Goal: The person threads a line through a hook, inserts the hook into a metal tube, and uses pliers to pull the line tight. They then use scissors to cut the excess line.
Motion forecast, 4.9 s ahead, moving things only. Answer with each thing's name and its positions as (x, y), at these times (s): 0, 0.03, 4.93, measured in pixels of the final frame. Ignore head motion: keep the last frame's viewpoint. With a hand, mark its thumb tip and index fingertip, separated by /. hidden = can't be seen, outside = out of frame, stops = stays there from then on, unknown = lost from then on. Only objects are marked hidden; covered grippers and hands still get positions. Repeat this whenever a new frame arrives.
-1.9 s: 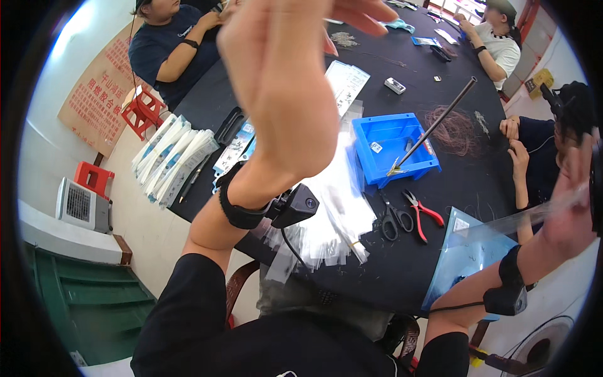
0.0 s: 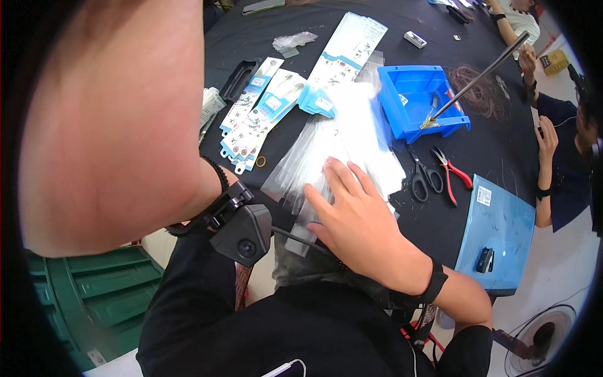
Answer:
right hand: (318, 220)/(315, 182) (317, 221)/(315, 183) (504, 194)/(503, 194)

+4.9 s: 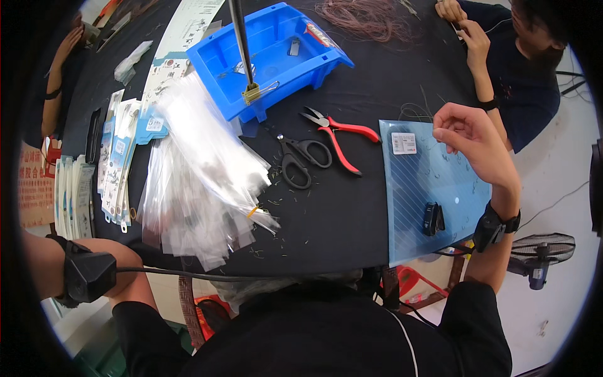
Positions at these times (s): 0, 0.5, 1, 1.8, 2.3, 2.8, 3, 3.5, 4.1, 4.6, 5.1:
fishing hook with thin line: (432, 124) (436, 94) (375, 134) hidden hidden hidden hidden hidden (55, 105) hidden hidden
right hand: (435, 132)/(434, 133) (444, 104)/(441, 104) (391, 172)/(391, 121) unknown

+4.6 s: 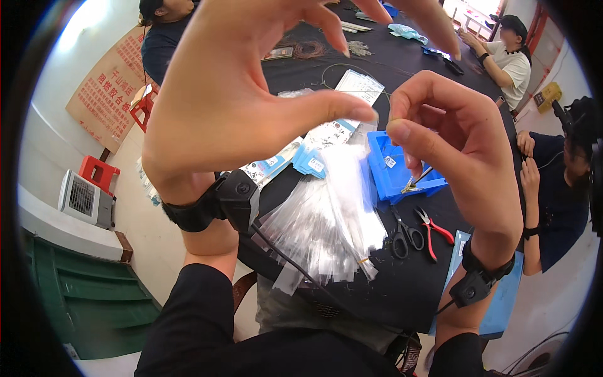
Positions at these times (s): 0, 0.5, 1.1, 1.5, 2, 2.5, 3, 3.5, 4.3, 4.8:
fishing hook with thin line: (387, 111) (383, 114) (379, 118) (386, 106) (370, 120) (367, 121) (363, 120) (355, 121) (345, 123) (346, 116)
left hand: outside/(392, 33) (398, 11)/(422, 50) (380, 5)/(405, 33) (376, 8)/(405, 30) (407, 12)/(425, 22) outside outside outside outside outside
right hand: (386, 129)/(393, 124) (389, 129)/(388, 113) (382, 124)/(385, 122) (392, 118)/(387, 114) (374, 121)/(376, 117) (372, 123)/(378, 122) (370, 122)/(376, 118) (382, 134)/(376, 90) (326, 142)/(331, 123) (345, 119)/(330, 121)

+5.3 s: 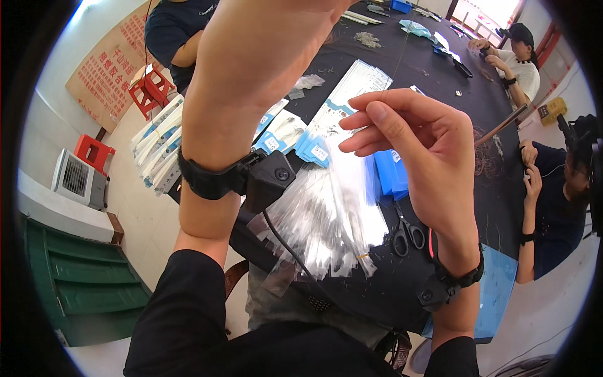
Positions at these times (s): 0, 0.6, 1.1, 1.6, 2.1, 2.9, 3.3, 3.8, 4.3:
fishing hook with thin line: (383, 95) (390, 91) (395, 120) (391, 124) (377, 93) (362, 103) (370, 97) (375, 98) (380, 89)
right hand: (374, 102)/(353, 100) (374, 105)/(355, 111) (382, 109)/(368, 106) (376, 111)/(366, 109) (376, 105)/(362, 112) (378, 114)/(340, 96) (377, 102)/(347, 97) (373, 112)/(347, 109) (380, 101)/(352, 105)

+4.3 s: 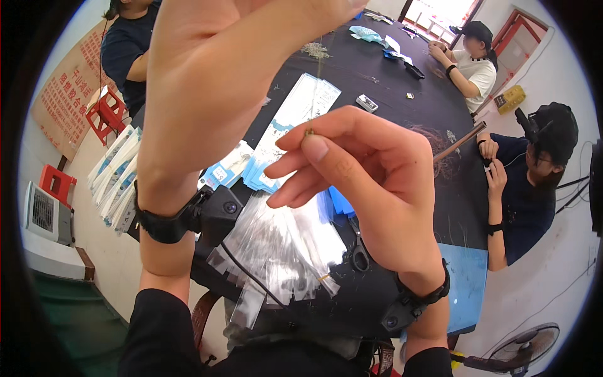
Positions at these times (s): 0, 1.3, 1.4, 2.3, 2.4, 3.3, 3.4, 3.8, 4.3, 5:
fishing hook with thin line: (310, 131) (433, 120) (421, 115) (491, 101) (491, 101) (428, 134) (427, 132) (425, 126) (421, 124) (425, 153)
left hand: (356, 10)/outside (420, 98)/outside (418, 60)/outside (398, 153)/(448, 31) (401, 144)/(453, 14) (395, 124)/(497, 56) (392, 123)/(495, 60) (394, 114)/(488, 99) (393, 115)/(473, 62) (433, 130)/(508, 41)
right hand: (313, 140)/(285, 144) (447, 125)/(417, 122) (424, 130)/(401, 130) (494, 111)/(474, 87) (492, 111)/(472, 87) (445, 142)/(423, 132) (440, 142)/(420, 132) (435, 137)/(418, 116) (479, 121)/(460, 72) (413, 257)/(424, 233)

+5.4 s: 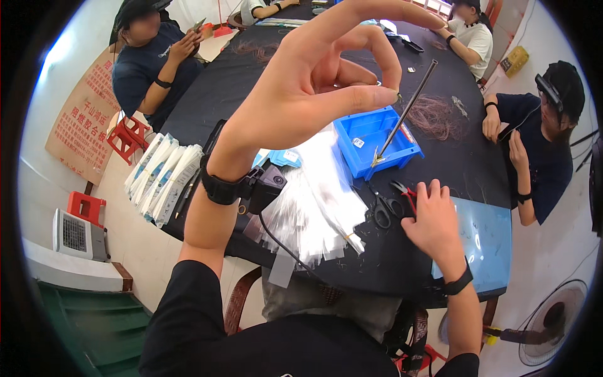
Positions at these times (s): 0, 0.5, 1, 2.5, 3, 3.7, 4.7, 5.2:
red-handled pliers: (409, 195) (440, 186) (470, 88) (449, 76) (462, 74) (430, 76) (432, 82) (432, 89)
fishing hook with thin line: (399, 97) (398, 86) (397, 64) (403, 96) (397, 70) (400, 50) (413, 59) (413, 62)
left hand: (398, 87)/(413, 8) (397, 70)/(409, 11) (378, 76)/outside (386, 100)/(412, 30) (379, 75)/outside (377, 52)/outside (390, 65)/outside (394, 68)/outside
right hand: (410, 217)/(422, 190) (436, 198)/(441, 194) (422, 86)/(424, 63) (414, 95)/(421, 98) (429, 76)/(435, 82) (407, 79)/(431, 84) (405, 81)/(424, 84) (406, 89)/(421, 84)

